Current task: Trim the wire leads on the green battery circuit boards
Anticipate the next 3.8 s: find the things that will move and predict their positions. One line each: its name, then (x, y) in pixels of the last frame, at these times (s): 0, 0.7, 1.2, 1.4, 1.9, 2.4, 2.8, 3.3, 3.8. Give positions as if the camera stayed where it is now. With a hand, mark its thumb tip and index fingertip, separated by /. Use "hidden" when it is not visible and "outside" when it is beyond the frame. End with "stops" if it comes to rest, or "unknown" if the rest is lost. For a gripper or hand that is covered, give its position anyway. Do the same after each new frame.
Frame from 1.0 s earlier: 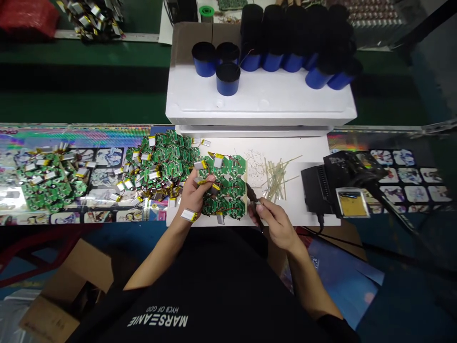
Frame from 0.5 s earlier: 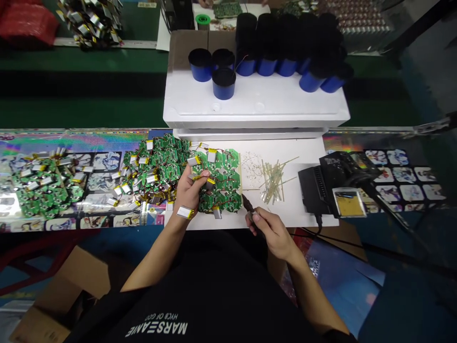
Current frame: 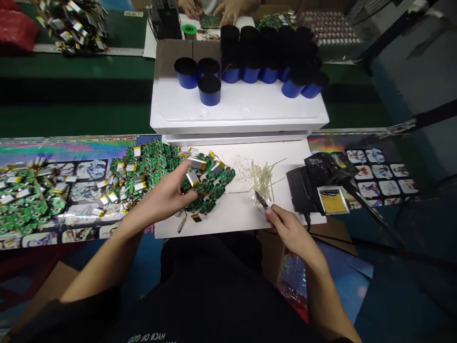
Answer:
black wire cutters: (264, 204) (270, 210) (263, 201) (246, 197) (239, 199) (238, 204) (236, 215) (236, 220) (242, 219)
green circuit board panel with batteries: (211, 192) (215, 202) (209, 196) (212, 205) (213, 212) (213, 212) (211, 211) (207, 208) (211, 208)
right hand: (265, 209)/(269, 224) (271, 212)/(268, 225) (265, 208)/(258, 215) (248, 205)/(248, 214) (241, 205)/(251, 218) (240, 209)/(246, 224) (240, 217)/(247, 232) (240, 224)/(239, 239) (249, 219)/(253, 239)

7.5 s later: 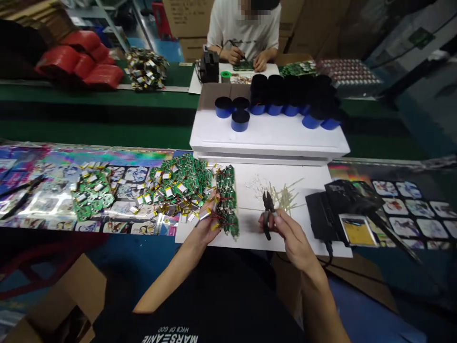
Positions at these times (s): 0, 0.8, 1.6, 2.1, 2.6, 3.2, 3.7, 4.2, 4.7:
black wire cutters: (268, 212) (262, 210) (259, 220) (262, 231) (288, 224) (290, 247) (272, 203) (258, 207) (256, 208)
green circuit board panel with batteries: (203, 197) (238, 204) (236, 201) (236, 200) (242, 201) (235, 210) (235, 209) (236, 218) (235, 218)
right hand: (274, 215)/(269, 228) (266, 208)/(268, 226) (263, 222)/(263, 239) (266, 232)/(271, 253) (289, 229)/(291, 244) (288, 242)/(292, 261) (277, 211)/(271, 221) (262, 213)/(271, 227) (260, 214)/(268, 230)

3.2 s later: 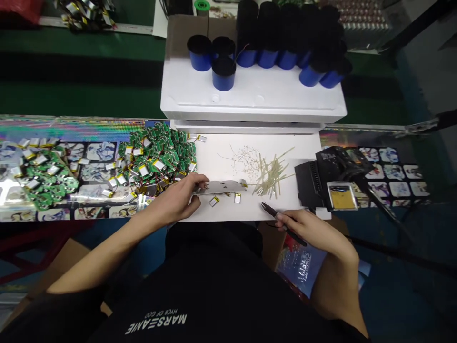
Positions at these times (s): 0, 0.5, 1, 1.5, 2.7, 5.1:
black wire cutters: (277, 216) (261, 176) (246, 181) (244, 182) (245, 207) (232, 216)
left hand: (198, 198)/(207, 182) (212, 163)/(211, 158) (223, 169)/(220, 167) (226, 171)/(222, 169) (220, 167)/(218, 165) (53, 180)/(31, 197)
right hand: (275, 212)/(278, 228) (266, 184)/(259, 195) (250, 187)/(259, 200) (248, 188)/(256, 204) (248, 210)/(245, 223) (233, 210)/(237, 223)

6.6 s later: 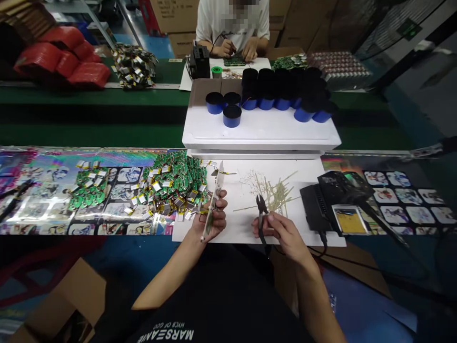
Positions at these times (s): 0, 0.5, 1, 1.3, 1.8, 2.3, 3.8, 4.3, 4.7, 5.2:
black wire cutters: (261, 217) (261, 208) (261, 204) (261, 207) (259, 219) (258, 224) (290, 203) (254, 207) (254, 209) (254, 217)
green circuit board panel with batteries: (214, 201) (239, 214) (234, 206) (237, 208) (233, 202) (230, 194) (222, 199) (225, 215) stops
left hand: (219, 197)/(219, 195) (229, 210)/(227, 201) (225, 204)/(220, 202) (228, 202)/(223, 202) (225, 199)/(218, 201) (221, 193)/(216, 198) (204, 188)/(200, 182) (227, 196)/(225, 189) (230, 196)/(229, 190) (230, 197)/(228, 191)
right hand: (267, 214)/(264, 228) (261, 208)/(263, 224) (262, 208)/(264, 225) (265, 206)/(269, 227) (260, 220)/(261, 239) (261, 227)/(259, 242) (294, 205)/(289, 218) (258, 215)/(255, 226) (257, 214)/(264, 230) (255, 220)/(259, 237)

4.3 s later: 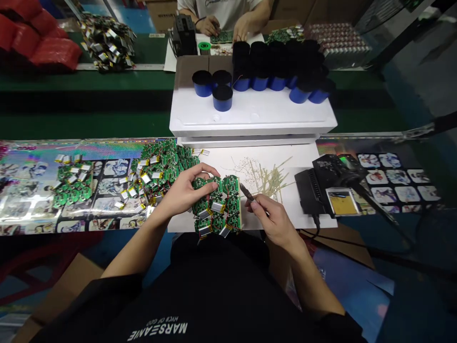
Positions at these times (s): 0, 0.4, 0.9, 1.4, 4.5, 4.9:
black wire cutters: (248, 195) (248, 196) (249, 205) (248, 216) (247, 226) (248, 197)
green circuit board panel with batteries: (74, 184) (74, 184) (74, 184) (74, 184) outside (220, 207)
left hand: (219, 185)/(218, 178) (223, 185)/(222, 179) (223, 186)/(221, 180) (221, 181)/(220, 176) outside (221, 188)/(215, 187)
right hand: (252, 202)/(249, 214) (252, 202)/(258, 217) (249, 207)/(253, 224) (253, 215)/(256, 234) (249, 224)/(253, 238) (253, 198)/(253, 214)

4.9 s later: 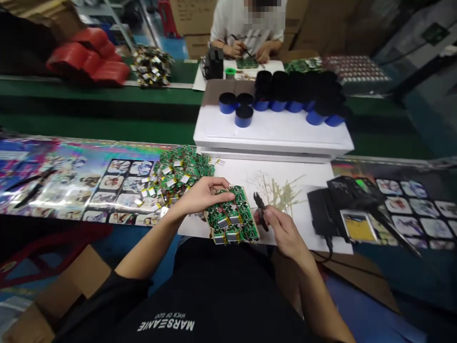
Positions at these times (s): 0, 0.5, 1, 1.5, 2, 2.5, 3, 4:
black wire cutters: (261, 209) (257, 214) (258, 214) (258, 217) (293, 244) (315, 290) (282, 232) (265, 226)
green circuit board panel with batteries: (233, 215) (234, 223) (235, 223) (235, 222) (262, 240) (278, 269) (253, 229) (237, 212)
left hand: (237, 196)/(230, 195) (244, 209)/(236, 208) (242, 207)/(233, 199) (241, 195)/(237, 200) (282, 210)/(269, 214) (312, 257)/(298, 250) (263, 217)/(257, 210) (242, 188)/(237, 185)
right hand: (266, 210)/(265, 226) (260, 217)/(268, 232) (261, 218)/(269, 234) (260, 220)/(270, 235) (294, 249)/(296, 266) (318, 292)/(313, 312) (285, 238)/(288, 254) (269, 226)/(271, 246)

